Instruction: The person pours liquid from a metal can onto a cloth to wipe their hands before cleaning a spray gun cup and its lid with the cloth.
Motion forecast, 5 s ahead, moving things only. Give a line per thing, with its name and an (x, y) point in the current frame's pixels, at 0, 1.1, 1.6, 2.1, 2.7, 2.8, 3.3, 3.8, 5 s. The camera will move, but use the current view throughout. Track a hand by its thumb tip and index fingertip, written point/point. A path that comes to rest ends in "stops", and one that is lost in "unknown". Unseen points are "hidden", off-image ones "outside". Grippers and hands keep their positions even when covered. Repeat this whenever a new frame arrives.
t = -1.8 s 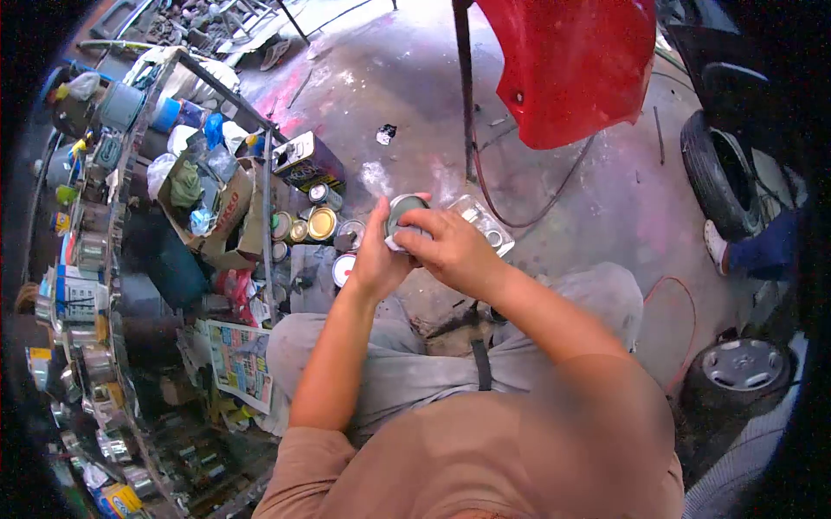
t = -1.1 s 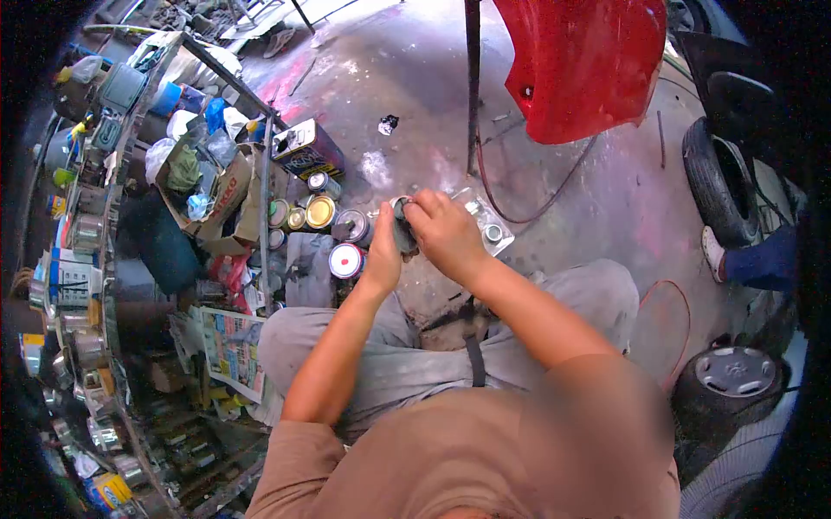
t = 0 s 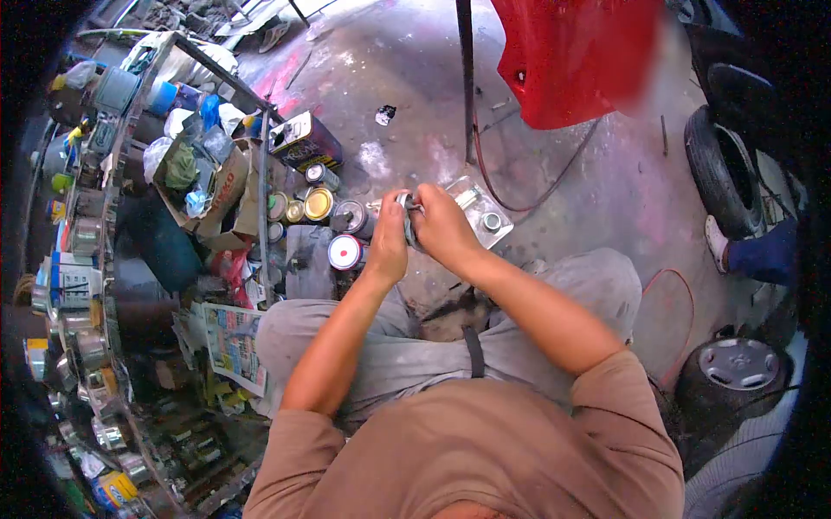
round spray gun cup lid: (406, 217) (395, 215) (378, 211) (379, 210) (389, 210) (390, 207) (382, 188) (400, 197) (403, 199)
grey-white cloth: (413, 211) (401, 221) (383, 231) (380, 224) (396, 204) (406, 205) (430, 183) (411, 194) (423, 187)
left hand: (395, 205)/(411, 194) (375, 193)/(402, 202) (350, 195)/(389, 194) (357, 197)/(392, 190) (371, 194)/(396, 192) (379, 199)/(390, 186) (367, 187)/(372, 164) (406, 210)/(393, 181) (410, 217)/(395, 186)
right hand: (416, 210)/(415, 201) (410, 228)/(400, 216) (391, 238)/(381, 222) (395, 226)/(384, 212) (405, 208)/(400, 196) (405, 216)/(402, 211) (437, 163)/(421, 160) (412, 197)/(411, 189) (422, 189)/(420, 179)

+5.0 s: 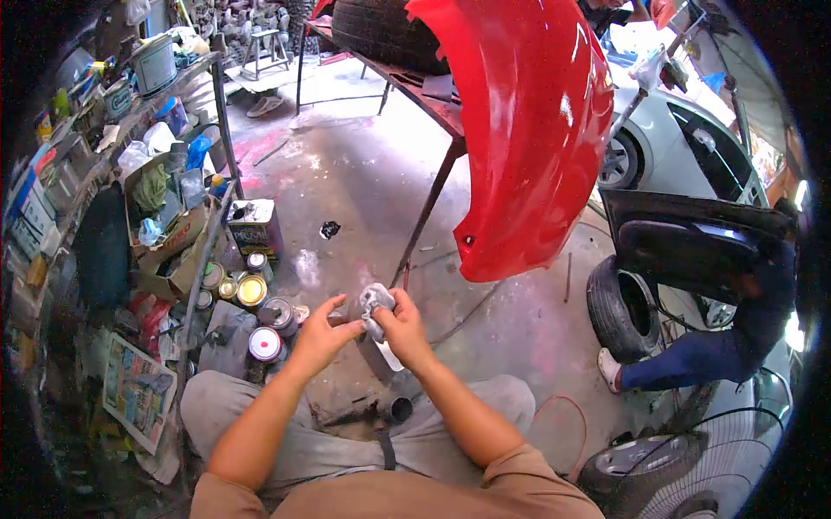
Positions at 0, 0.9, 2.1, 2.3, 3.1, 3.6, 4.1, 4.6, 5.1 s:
left hand: (360, 328)/(350, 300) (362, 345)/(357, 300) (359, 335)/(348, 299) (367, 355)/(355, 308) (361, 347)/(343, 300) (365, 349)/(350, 303) (360, 332)/(349, 302) (368, 346)/(350, 304) (368, 351)/(353, 306)

